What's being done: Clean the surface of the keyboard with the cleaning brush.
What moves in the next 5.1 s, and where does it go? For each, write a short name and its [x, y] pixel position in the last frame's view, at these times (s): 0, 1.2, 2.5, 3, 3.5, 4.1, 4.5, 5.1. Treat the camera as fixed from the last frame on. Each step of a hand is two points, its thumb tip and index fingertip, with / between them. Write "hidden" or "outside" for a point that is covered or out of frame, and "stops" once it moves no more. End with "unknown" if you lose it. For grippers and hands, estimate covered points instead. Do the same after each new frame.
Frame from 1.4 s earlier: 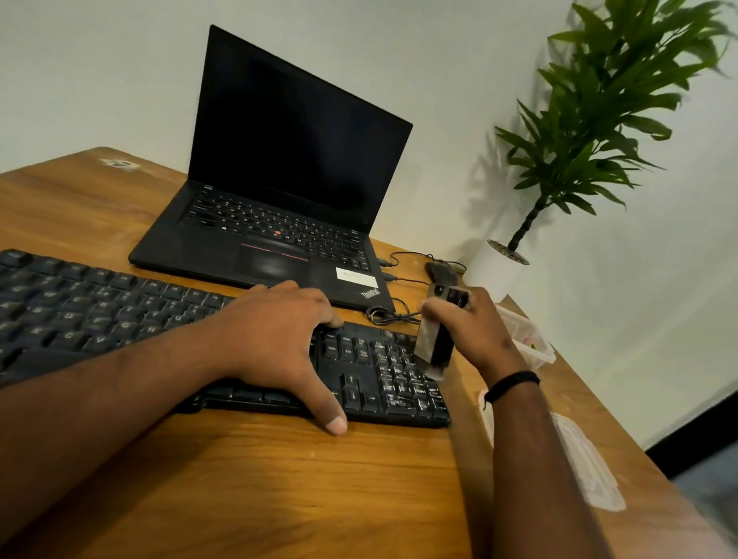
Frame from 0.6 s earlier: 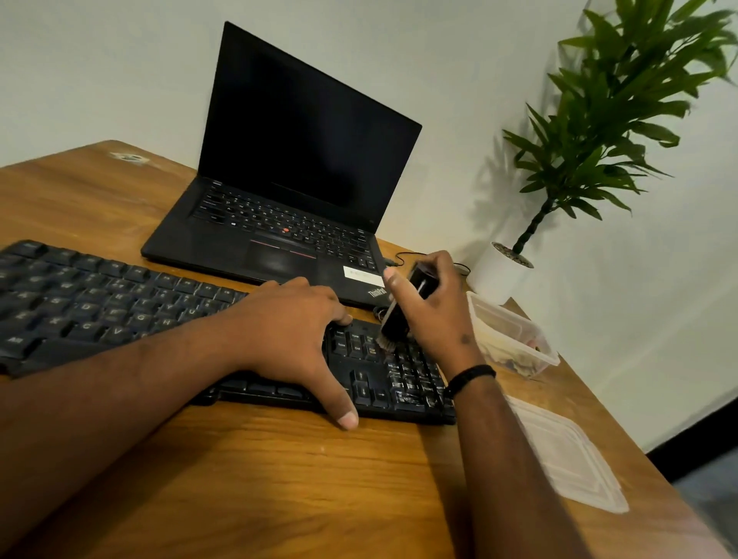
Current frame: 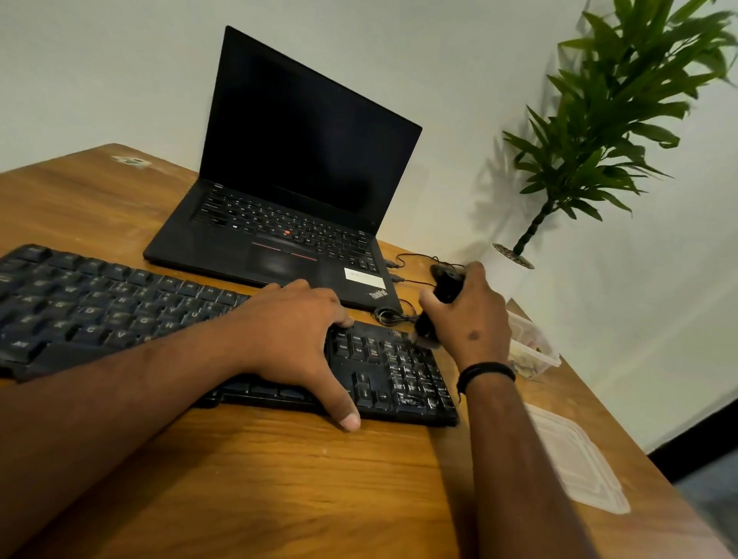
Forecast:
black cleaning brush: [438, 304] [404, 297] [434, 335] [440, 320] [455, 327] [458, 321] [405, 306] [433, 312]
right hand: [426, 282]/[455, 276] [384, 280]/[415, 268] [413, 322]/[422, 312] [421, 310]/[430, 300] [436, 316]/[440, 301] [442, 292]/[455, 291] [380, 281]/[413, 281] [402, 297]/[434, 289]

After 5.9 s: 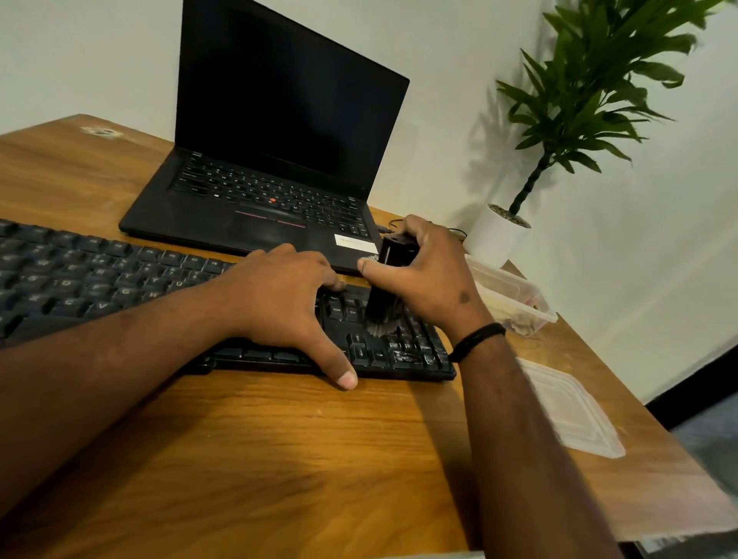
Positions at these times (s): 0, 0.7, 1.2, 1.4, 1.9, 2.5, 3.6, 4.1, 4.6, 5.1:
black cleaning brush: [390, 280] [434, 285] [410, 294] [446, 301] [456, 311] [407, 311] [424, 319] [441, 325] [458, 331] [477, 332]
right hand: [357, 259]/[390, 251] [412, 260]/[444, 242] [389, 272]/[419, 266] [425, 276]/[455, 277] [437, 277]/[469, 279] [381, 292]/[413, 281] [401, 304]/[408, 288] [417, 303]/[427, 291] [438, 307]/[445, 298] [457, 306]/[461, 299]

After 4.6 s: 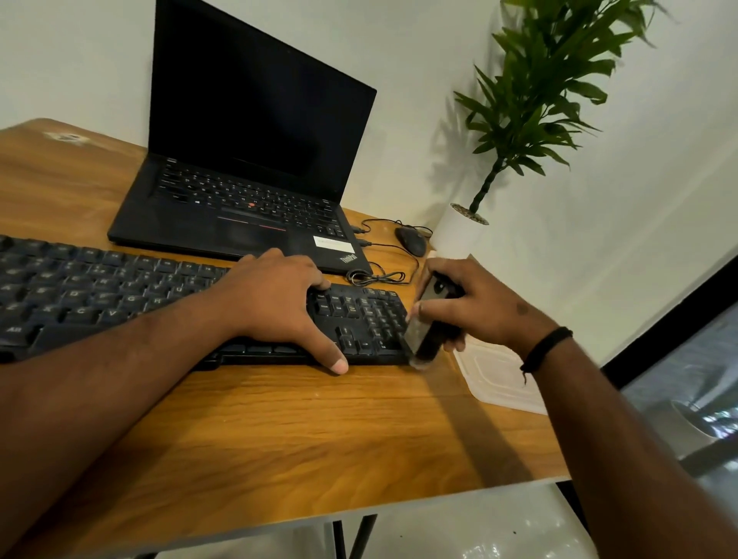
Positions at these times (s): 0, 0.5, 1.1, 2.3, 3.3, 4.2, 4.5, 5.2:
black cleaning brush: [431, 318] [446, 318] [422, 297] [394, 263] [393, 291] [392, 298] [436, 305] [381, 289]
right hand: [414, 299]/[419, 291] [429, 297]/[432, 291] [408, 282]/[413, 273] [379, 249]/[386, 241] [372, 275]/[377, 268] [348, 295]/[382, 276] [418, 275]/[445, 285] [360, 260]/[383, 266]

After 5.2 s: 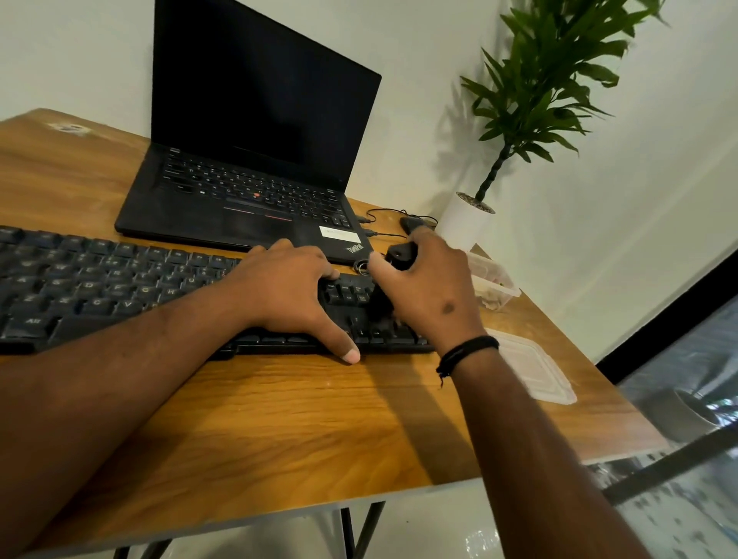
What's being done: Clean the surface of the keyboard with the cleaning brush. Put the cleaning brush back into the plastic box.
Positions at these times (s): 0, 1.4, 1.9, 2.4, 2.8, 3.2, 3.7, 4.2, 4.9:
black cleaning brush: [391, 278] [389, 256] [407, 272] [421, 270] [439, 297] [403, 243] [446, 276] [417, 333] [291, 368]
left hand: [366, 357]/[343, 271] [365, 355]/[342, 272] [365, 356]/[342, 272] [365, 356]/[344, 270] [364, 356]/[342, 271] [366, 358]/[343, 271] [362, 360]/[343, 270] [388, 358]/[400, 321] [275, 417]/[264, 331]
right hand: [370, 249]/[393, 255] [374, 238]/[395, 236] [394, 267]/[399, 253] [409, 264]/[414, 253] [428, 286]/[427, 279] [389, 230]/[402, 231] [430, 260]/[447, 264] [492, 277]/[416, 304] [326, 323]/[330, 336]

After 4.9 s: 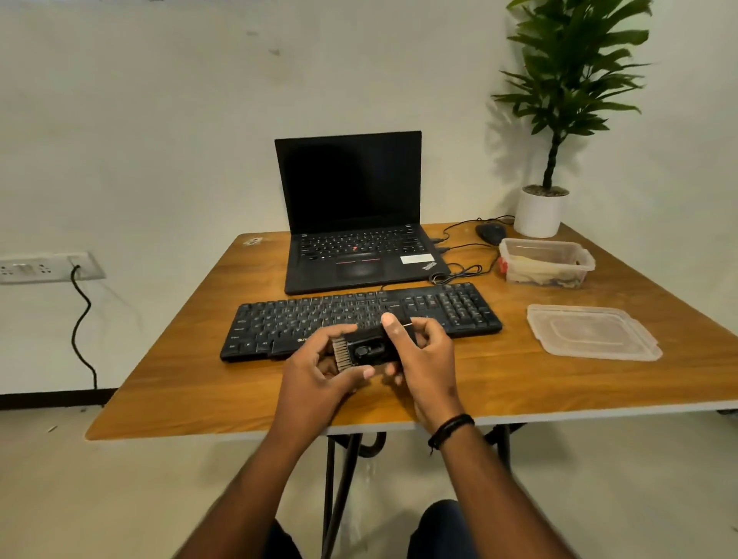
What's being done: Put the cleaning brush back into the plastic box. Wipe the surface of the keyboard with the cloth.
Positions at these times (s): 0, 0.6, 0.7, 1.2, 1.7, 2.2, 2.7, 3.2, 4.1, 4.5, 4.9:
black cleaning brush: [374, 347] [372, 343] [374, 342] [380, 338] [570, 301] [590, 317] [575, 320] stops
yellow cloth: [542, 269] [542, 269] [542, 269] [542, 269] [542, 269] [542, 269] [542, 269] [496, 273] [374, 286] [308, 286] [238, 298]
left hand: [371, 374]/[356, 329] [361, 372]/[347, 324] [362, 373]/[346, 325] [374, 368]/[354, 322] [569, 320]/[544, 290] [582, 324]/[568, 302] [554, 268]/[548, 252] [551, 267]/[527, 279] [371, 263]/[364, 281] [244, 346]/[204, 292] [263, 358]/[217, 284]
right hand: [385, 319]/[396, 328] [354, 347]/[377, 328] [364, 343]/[382, 329] [378, 336]/[408, 322] [590, 292]/[598, 300] [609, 317]/[620, 314] [586, 265]/[592, 251] [537, 259]/[540, 246] [363, 276]/[360, 274] [313, 280]/[294, 264] [250, 297]/[238, 305]

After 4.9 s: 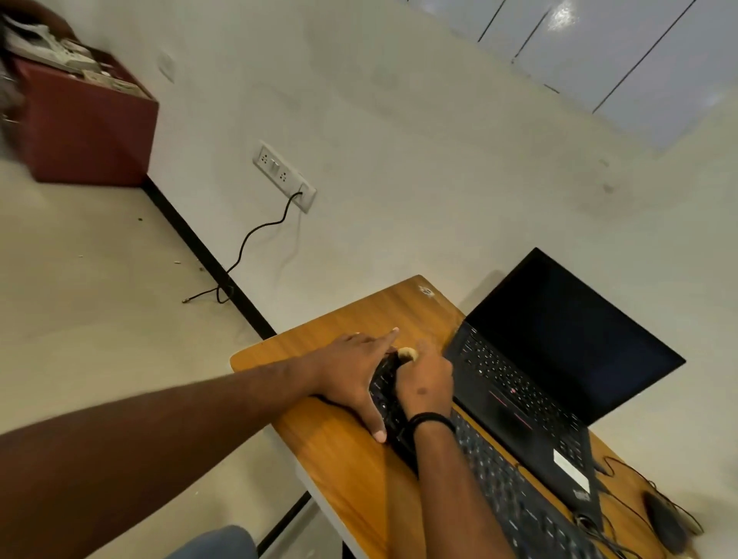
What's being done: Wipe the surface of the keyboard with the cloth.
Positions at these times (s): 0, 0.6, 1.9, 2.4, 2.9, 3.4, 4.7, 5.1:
yellow cloth: [408, 356] [442, 396] [434, 448] [398, 411] [470, 425] [432, 420] [414, 369] [418, 413]
left hand: [386, 436]/[403, 327] [386, 442]/[404, 333] [387, 445]/[405, 340] [384, 439]/[404, 343] [390, 449]/[404, 354] stops
right hand: [418, 365]/[402, 361] [463, 402]/[437, 380] [448, 471]/[434, 439] [397, 440]/[383, 402] [450, 442]/[454, 438] [444, 451]/[430, 417] [410, 385]/[397, 377] [443, 417]/[415, 395]

